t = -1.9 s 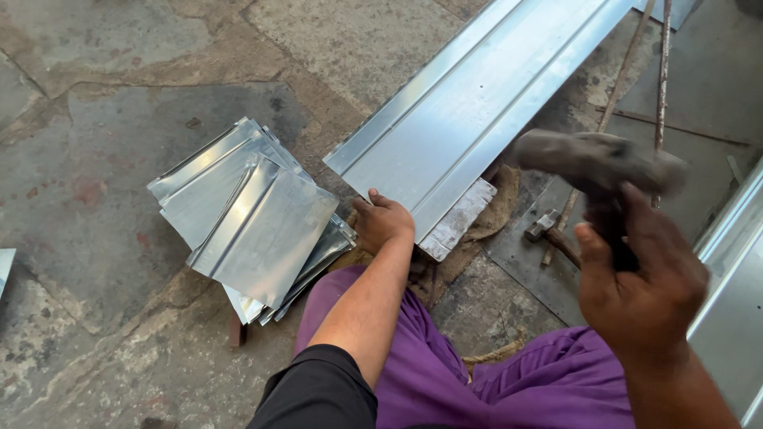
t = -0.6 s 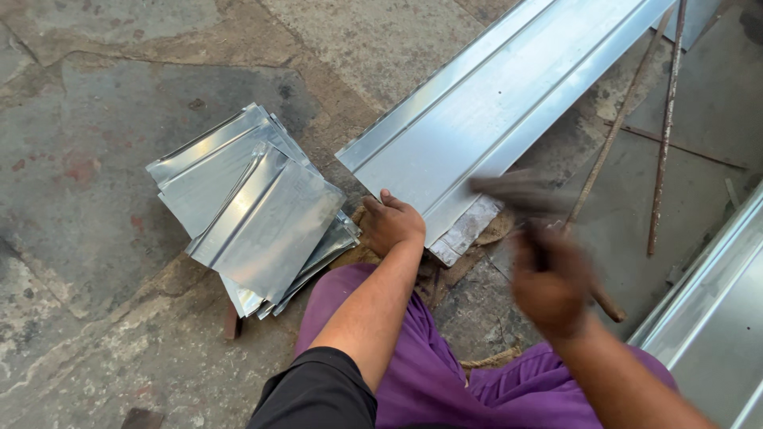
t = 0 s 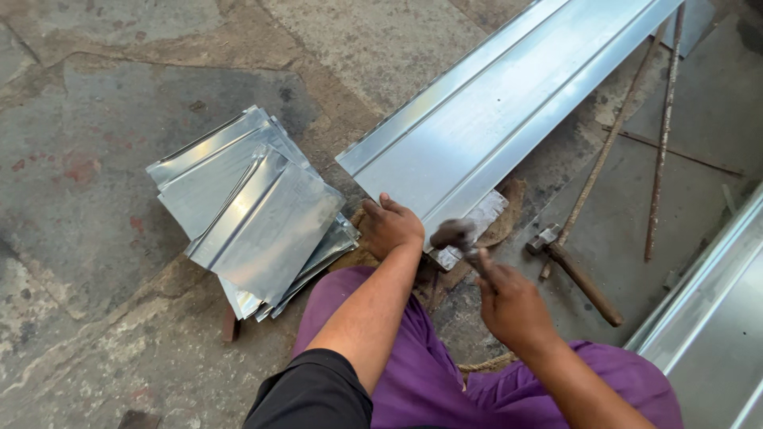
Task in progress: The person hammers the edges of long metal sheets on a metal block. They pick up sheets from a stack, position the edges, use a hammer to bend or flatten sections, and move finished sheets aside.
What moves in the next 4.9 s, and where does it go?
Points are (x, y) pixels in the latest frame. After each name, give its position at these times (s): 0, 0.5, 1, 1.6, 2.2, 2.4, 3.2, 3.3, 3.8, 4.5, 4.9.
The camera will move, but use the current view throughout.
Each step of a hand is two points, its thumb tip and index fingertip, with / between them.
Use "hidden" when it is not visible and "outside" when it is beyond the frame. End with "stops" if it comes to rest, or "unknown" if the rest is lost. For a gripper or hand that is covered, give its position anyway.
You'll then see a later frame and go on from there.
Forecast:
long ribbed galvanized metal sheet: (513, 83) (513, 81) (515, 83) (512, 81) (517, 81) (515, 82) (503, 90) (500, 89) (495, 94) (497, 102) (494, 104)
ball-peen hammer with dark metal handle: (471, 255) (488, 266) (468, 277) (530, 236) (511, 225) (749, 187) outside (725, 304) (751, 257) outside (525, 197)
left hand: (385, 194)/(373, 205) (383, 194)/(369, 203) (382, 194)/(374, 205) (393, 190)/(356, 200) (396, 190)/(355, 199) (395, 191)/(356, 199) (386, 196)/(343, 203) (386, 196)/(343, 203) (380, 198)/(340, 205) stops
right hand: (495, 264)/(499, 242) (501, 279)/(510, 257) (485, 293)/(492, 274) (530, 269)/(545, 249) (516, 244)/(531, 212) (657, 246)/(697, 221) (706, 280)/outside (573, 264)/(603, 228) (759, 251)/(760, 233) (744, 275)/(747, 259) (528, 233)/(551, 202)

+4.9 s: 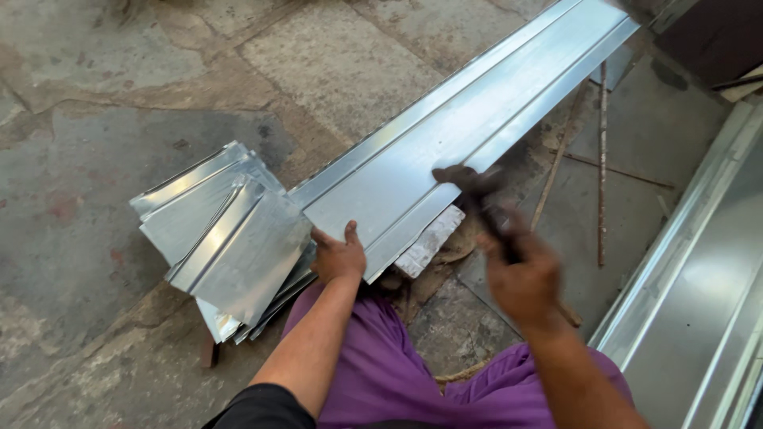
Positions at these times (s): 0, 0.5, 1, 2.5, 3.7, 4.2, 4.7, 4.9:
long ribbed galvanized metal sheet: (455, 136) (456, 140) (455, 143) (439, 153) (423, 157) (415, 164) stops
ball-peen hammer with dark metal handle: (484, 214) (445, 244) (671, 283) (468, 243) (448, 242) (682, 237) (754, 184) (598, 254)
left hand: (352, 224)/(314, 231) (348, 227)/(311, 232) (339, 231)/(299, 234) (316, 244)/(279, 246) (301, 262)/(264, 265) (290, 267)/(252, 269) (284, 270)/(244, 273) (289, 269)/(245, 269)
right hand: (489, 247)/(506, 218) (465, 262)/(469, 236) (551, 262)/(573, 245) (475, 258)/(484, 235) (472, 252)/(476, 225) (544, 241)/(539, 234) (645, 214)/(654, 191) (526, 265)/(541, 252)

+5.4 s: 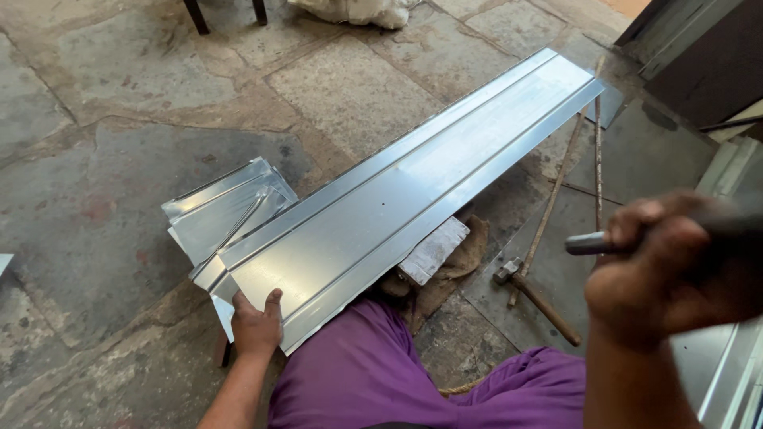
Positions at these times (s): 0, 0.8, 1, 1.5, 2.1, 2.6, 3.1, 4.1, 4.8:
long ribbed galvanized metal sheet: (403, 194) (398, 199) (396, 200) (395, 203) (395, 202) (389, 206) (412, 187) (415, 204) (389, 214)
ball-peen hammer with dark metal handle: (709, 232) (671, 288) (450, 256) (623, 282) (696, 143) (462, 241) (484, 254) (571, 317) outside
left hand: (281, 291)/(248, 289) (276, 303)/(238, 302) (275, 303)/(236, 300) (271, 307)/(232, 303) (249, 292)/(224, 308) (252, 299)/(210, 315) (351, 307)/(327, 272) (350, 281)/(357, 240) (366, 260)/(356, 233)
right hand: (634, 246)/(643, 226) (549, 270)/(557, 252) (461, 274)/(468, 252) (537, 269)/(540, 259) (635, 204)/(622, 218) (469, 266)/(476, 249) (487, 285)/(495, 269) (569, 354)/(566, 328) outside

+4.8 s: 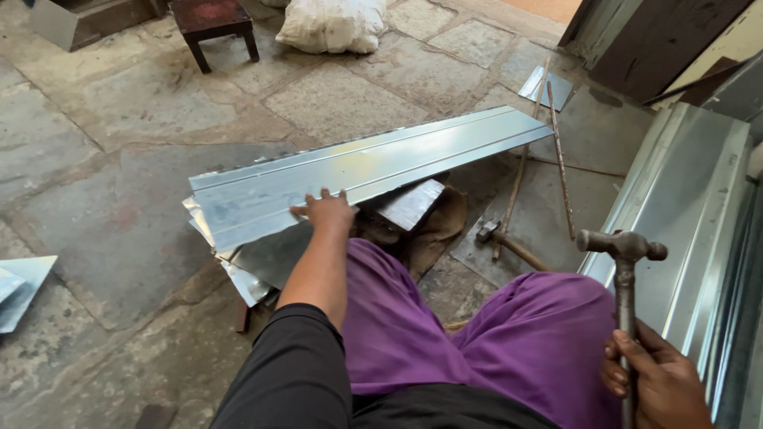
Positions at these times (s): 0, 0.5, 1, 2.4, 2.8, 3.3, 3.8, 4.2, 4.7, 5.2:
long ribbed galvanized metal sheet: (367, 169) (344, 179) (355, 174) (374, 170) (364, 172) (373, 174) (371, 172) (372, 173) (365, 178) (364, 181)
ball-peen hammer with dark metal handle: (625, 304) (604, 300) (515, 267) (503, 289) (475, 244) (568, 163) (518, 64) (423, 190) (529, 139) (576, 102)
left hand: (352, 209)/(342, 191) (344, 205)/(343, 200) (349, 209)/(357, 198) (361, 217)/(370, 198) (342, 228)/(370, 209) (337, 233)/(366, 217) (332, 235)/(364, 218) (330, 236)/(361, 220) (320, 243)/(350, 227) (317, 245)/(348, 227)
right hand: (619, 333)/(610, 321) (601, 324)/(587, 312) (524, 295)/(510, 286) (509, 317)/(500, 306) (485, 278)/(485, 261) (542, 173)/(541, 166) (493, 128)/(502, 128) (432, 207)/(436, 189) (469, 177)/(475, 164) (544, 102)/(542, 123)

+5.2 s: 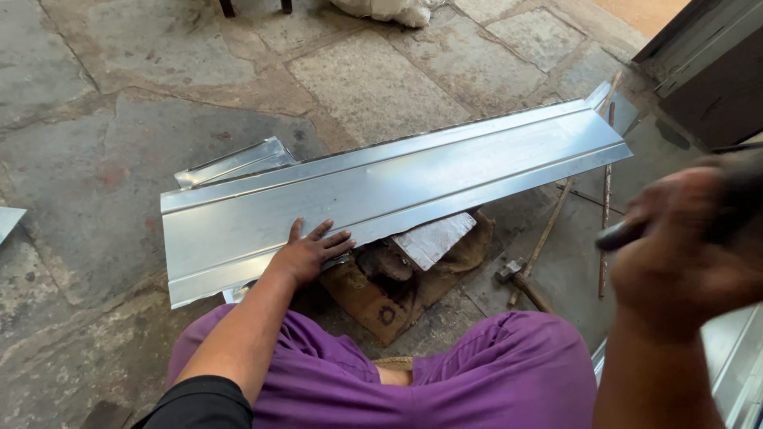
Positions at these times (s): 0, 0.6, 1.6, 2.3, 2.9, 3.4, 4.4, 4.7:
long ribbed galvanized metal sheet: (381, 193) (382, 198) (399, 187) (370, 189) (342, 195) (353, 197) stops
ball-peen hammer with dark metal handle: (709, 209) (688, 139) (479, 238) (472, 231) (492, 255) (485, 292) (616, 206) (469, 230)
left hand: (315, 257)/(354, 242) (311, 260)/(352, 242) (370, 187)/(351, 178) (364, 131)/(337, 132) (352, 127)/(334, 134) (325, 139)/(308, 152) (315, 145)/(299, 159) (312, 147)/(295, 158)
right hand: (661, 195)/(642, 215) (611, 192)/(617, 193) (476, 258)/(476, 246) (469, 249)/(465, 243) (485, 275)/(485, 276) (480, 338)/(495, 318) (561, 220)/(560, 229) (464, 261)/(471, 239)

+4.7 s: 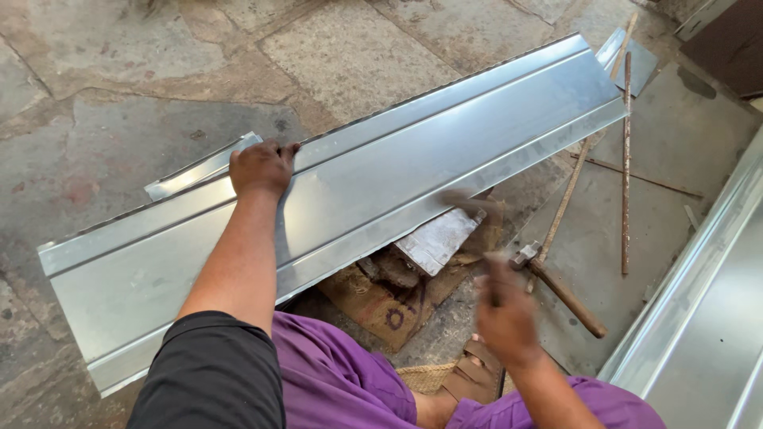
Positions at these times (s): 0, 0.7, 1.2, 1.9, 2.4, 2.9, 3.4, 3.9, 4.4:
long ribbed galvanized metal sheet: (346, 195) (333, 202) (328, 206) (312, 212) (305, 216) (292, 226) (280, 225) (275, 229) (266, 229)
ball-peen hammer with dark metal handle: (489, 238) (457, 250) (692, 278) (681, 277) (721, 271) (568, 191) (483, 229) (532, 238) (735, 319)
left hand: (296, 145)/(278, 158) (284, 150)/(263, 166) (294, 172)/(261, 161) (293, 175)/(253, 160) (303, 187)/(270, 151) (297, 197)/(272, 146) (296, 174)/(264, 155) (293, 176)/(258, 160) (274, 159)/(252, 165)
right hand: (484, 277)/(491, 250) (464, 286)/(474, 260) (613, 275)/(603, 267) (584, 272)/(599, 266) (704, 257)/(679, 267) (550, 262)/(571, 237) (498, 279)/(508, 249) (519, 272)/(521, 270) (661, 298)/(681, 282)

